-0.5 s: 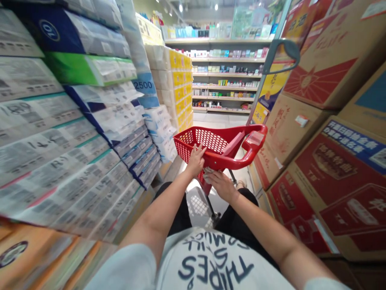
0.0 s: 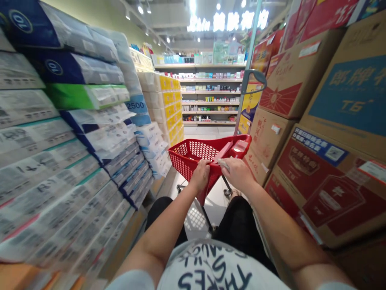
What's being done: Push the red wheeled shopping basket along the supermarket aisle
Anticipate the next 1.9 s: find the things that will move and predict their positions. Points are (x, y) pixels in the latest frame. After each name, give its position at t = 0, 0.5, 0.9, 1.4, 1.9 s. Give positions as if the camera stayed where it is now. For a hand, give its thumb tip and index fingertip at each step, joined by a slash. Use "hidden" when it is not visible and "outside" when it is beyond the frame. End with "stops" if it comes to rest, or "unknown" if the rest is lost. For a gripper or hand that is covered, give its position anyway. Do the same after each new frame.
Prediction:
crumpled beige cloth: (222, 164) (205, 160) (200, 155) (196, 155) (206, 142)
left hand: (207, 165)/(212, 163) (194, 159)/(201, 157) (190, 163)/(191, 153) (195, 168)/(192, 156) (192, 162)/(193, 158)
right hand: (223, 167)/(220, 162) (203, 161)/(204, 159) (202, 157)/(199, 154) (199, 156)/(197, 157) (206, 151)/(203, 148)

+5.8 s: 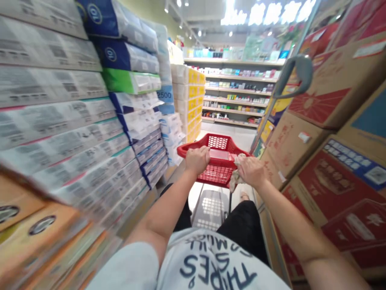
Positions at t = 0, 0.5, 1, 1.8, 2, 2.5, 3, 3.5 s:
red wheeled shopping basket: (215, 160) (215, 158) (213, 158) (200, 155) (203, 153) (212, 156) (214, 160) (210, 162)
crumpled beige cloth: (236, 172) (245, 172) (244, 172) (215, 174) (210, 175) (202, 175) (201, 173) (198, 169)
left hand: (209, 153)/(210, 148) (209, 152)/(209, 148) (206, 151)/(206, 147) (181, 144)/(184, 139) (190, 149)/(195, 145) (194, 154)/(199, 150) (195, 161)/(198, 148) (193, 157)/(195, 158)
right hand: (237, 162)/(238, 160) (250, 162)/(245, 159) (245, 148)/(246, 157) unknown

